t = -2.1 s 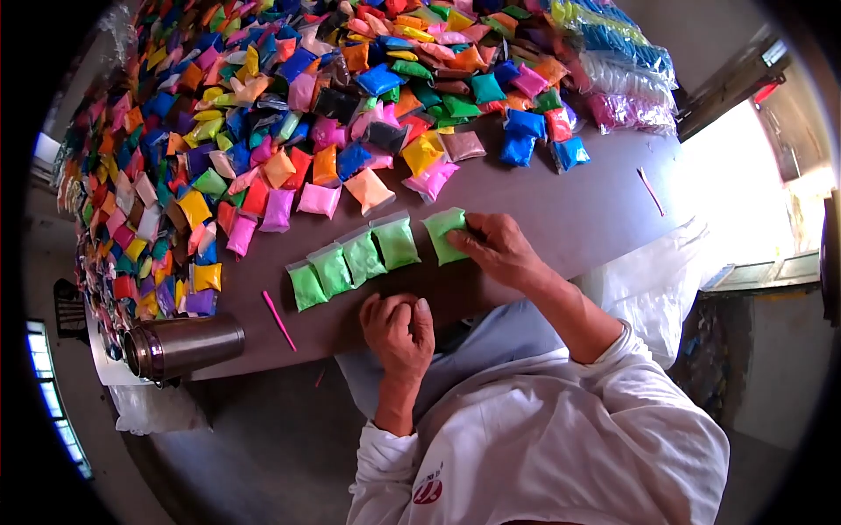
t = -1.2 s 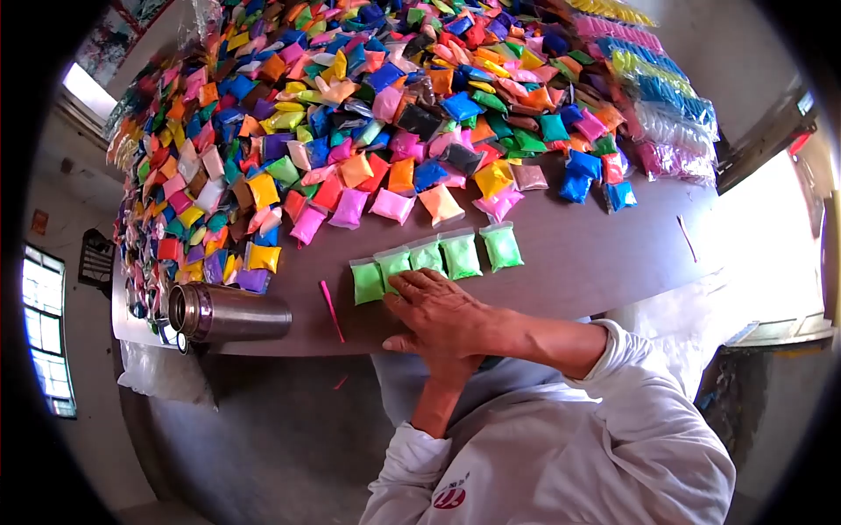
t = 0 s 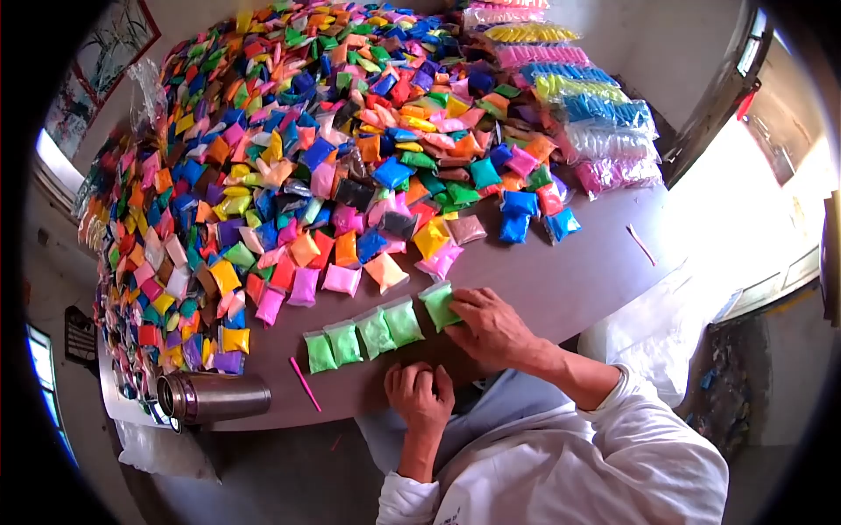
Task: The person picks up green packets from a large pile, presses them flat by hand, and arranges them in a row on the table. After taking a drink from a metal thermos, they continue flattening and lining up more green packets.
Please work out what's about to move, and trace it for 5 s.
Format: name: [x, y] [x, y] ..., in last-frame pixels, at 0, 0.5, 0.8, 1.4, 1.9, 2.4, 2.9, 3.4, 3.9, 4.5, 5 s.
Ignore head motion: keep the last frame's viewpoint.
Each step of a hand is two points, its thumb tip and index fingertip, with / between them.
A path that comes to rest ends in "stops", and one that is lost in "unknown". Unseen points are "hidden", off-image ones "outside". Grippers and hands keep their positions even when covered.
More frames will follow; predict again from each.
light green packet: hidden hidden hidden [441, 277] [429, 359] [425, 359] [431, 359] [436, 360] [439, 355] [464, 296] [461, 301]
right hand: [456, 330]/[454, 306] [387, 201]/[386, 191] [379, 194]/[379, 173] [460, 279]/[443, 274] [448, 358]/[444, 369] [437, 373]/[450, 381] [441, 347]/[437, 355] [455, 351]/[448, 351] [452, 370]/[454, 358] [467, 300]/[481, 294] [468, 295]/[475, 274]

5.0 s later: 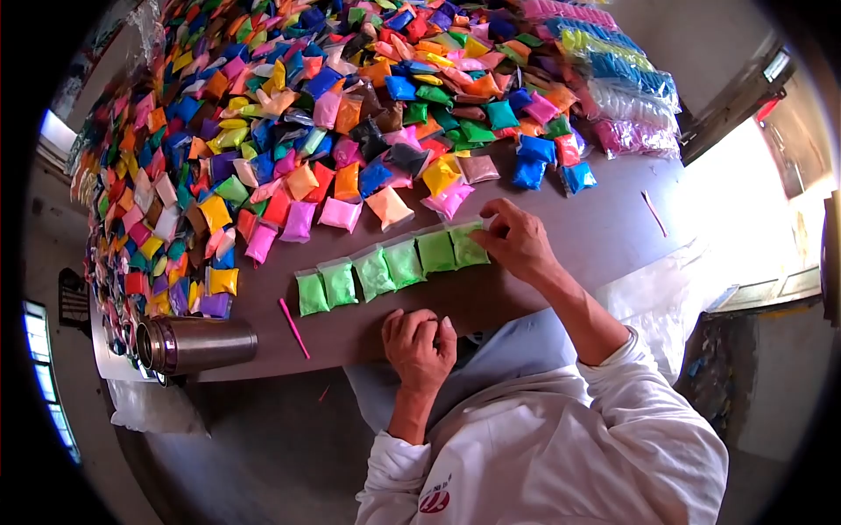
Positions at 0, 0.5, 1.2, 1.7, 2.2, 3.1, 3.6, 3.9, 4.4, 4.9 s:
steel thermos: [198, 344] [198, 344] [198, 344] [179, 332] [220, 385] outside hidden hidden hidden hidden
left hand: [444, 321]/[437, 326] [443, 317]/[436, 326] [441, 352]/[433, 354] [423, 355]/[423, 351] [426, 356]/[436, 362] [440, 347]/[432, 343] [376, 238]/[363, 246] [380, 243]/[367, 251] stops
right hand: [478, 238]/[486, 216] [451, 256]/[444, 240] [275, 373]/[241, 298] [196, 378]/[183, 300] [249, 433]/[193, 357] unknown

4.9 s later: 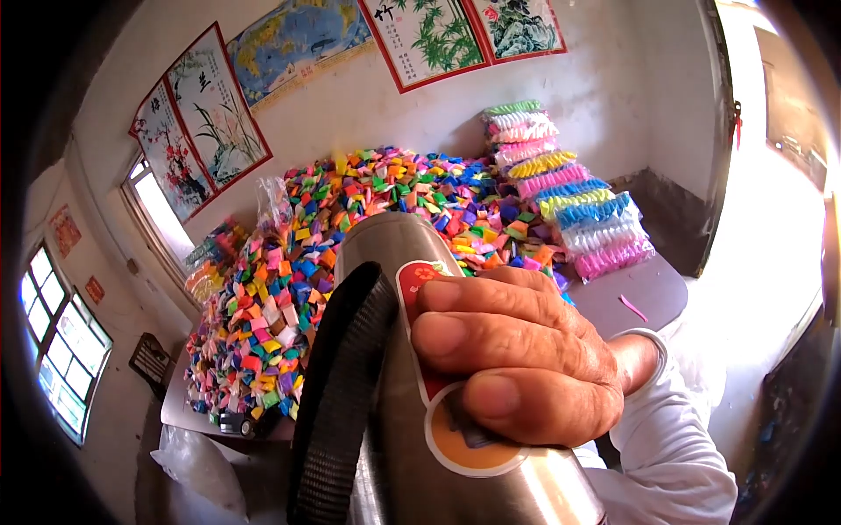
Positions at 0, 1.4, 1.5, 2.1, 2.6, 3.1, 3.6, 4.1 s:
steel thermos: [434, 381] hidden hidden [413, 387] [405, 459] [319, 388] [298, 380] [316, 391]
left hand: [432, 361]/[424, 368] [435, 366]/[428, 375] [435, 366]/[428, 375] [437, 369]/[430, 378] [468, 432]/[467, 439] [475, 446]/[472, 457] [468, 465]/[469, 463] [472, 455]/[474, 459]

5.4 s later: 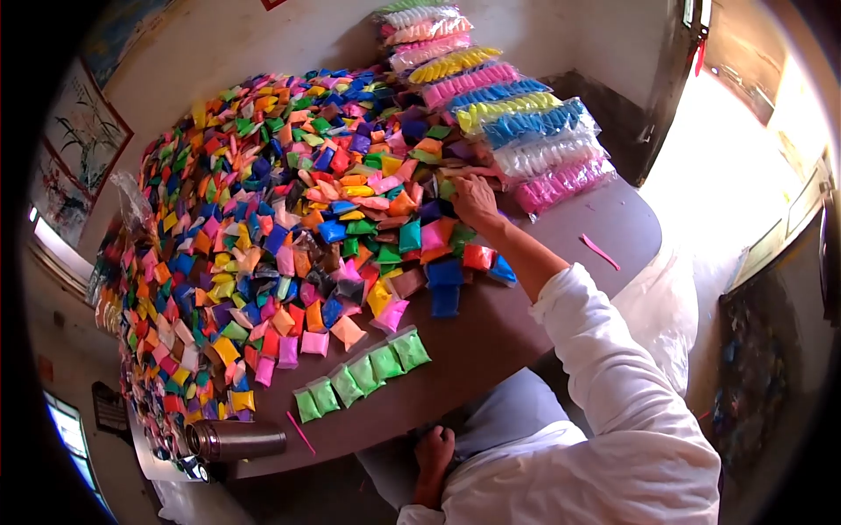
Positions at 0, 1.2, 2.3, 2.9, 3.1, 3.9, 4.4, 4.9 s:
light green packet: [447, 188] [468, 437] [475, 455] [472, 452] [476, 452] [466, 450] stops
left hand: [448, 428]/[444, 435] [445, 444]/[462, 441] [487, 466]/[486, 457] [485, 464]/[488, 457] [491, 464]/[493, 460] [483, 461]/[492, 460] stops
right hand: [456, 192]/[452, 181] [471, 451]/[460, 441] [482, 459]/[467, 448] [472, 459]/[468, 453] [472, 458]/[470, 454] [472, 453]/[464, 448] [476, 453]/[471, 455] [473, 452]/[472, 455]

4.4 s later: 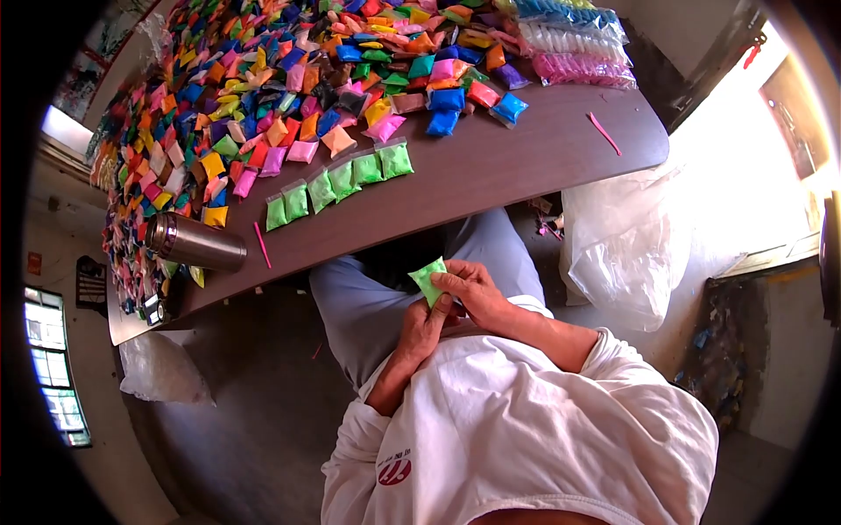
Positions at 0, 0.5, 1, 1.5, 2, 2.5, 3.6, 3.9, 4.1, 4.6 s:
light green packet: [430, 280] [426, 278] [429, 282] [446, 279] [451, 285] [447, 283] [445, 282] stops
left hand: [444, 294]/[456, 304] [442, 292]/[452, 307] [438, 296]/[449, 318] [419, 292]/[448, 313] [446, 299]/[458, 314] [440, 297]/[453, 310] [439, 296]/[450, 312] [435, 292]/[448, 313] stops
right hand: [437, 279]/[431, 282] [434, 281]/[432, 287] [456, 289]/[437, 253] [445, 284]/[443, 291] [442, 279]/[445, 288] [453, 272]/[445, 288] [437, 284]/[441, 301] [445, 266]/[443, 295] [444, 274]/[442, 298] [439, 276]/[439, 294]

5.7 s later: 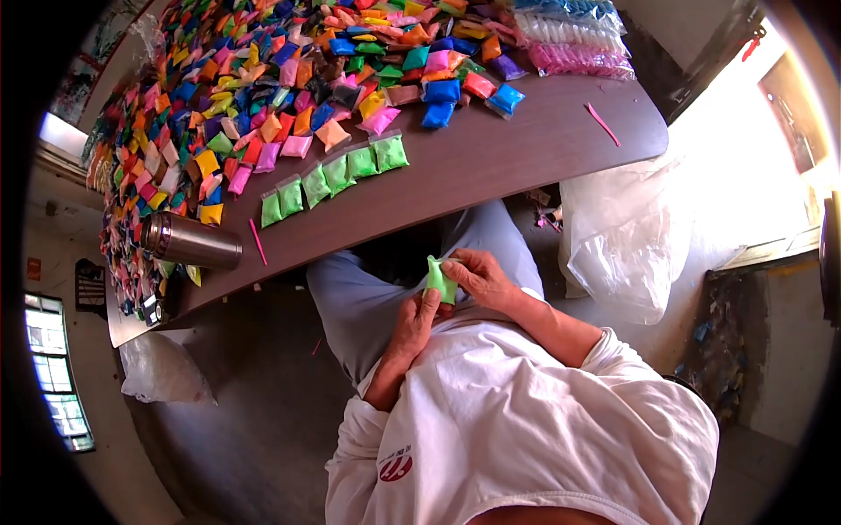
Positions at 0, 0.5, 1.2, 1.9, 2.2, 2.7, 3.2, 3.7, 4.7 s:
light green packet: [440, 280] [439, 276] [437, 274] [440, 269] [447, 197] [424, 141] [423, 141] [414, 141] [414, 143]
left hand: [431, 288]/[445, 306] [430, 290]/[444, 297] [427, 288]/[442, 301] [429, 287]/[445, 301] [426, 284]/[435, 302] [410, 279]/[420, 295] [401, 279]/[413, 292] stops
right hand: [447, 264]/[443, 275] [446, 270]/[444, 273] [442, 269]/[439, 279] [438, 273]/[437, 281] [449, 195]/[443, 197] [420, 135]/[426, 126] [421, 133]/[426, 115] [423, 126]/[420, 117] [426, 149]/[424, 140]

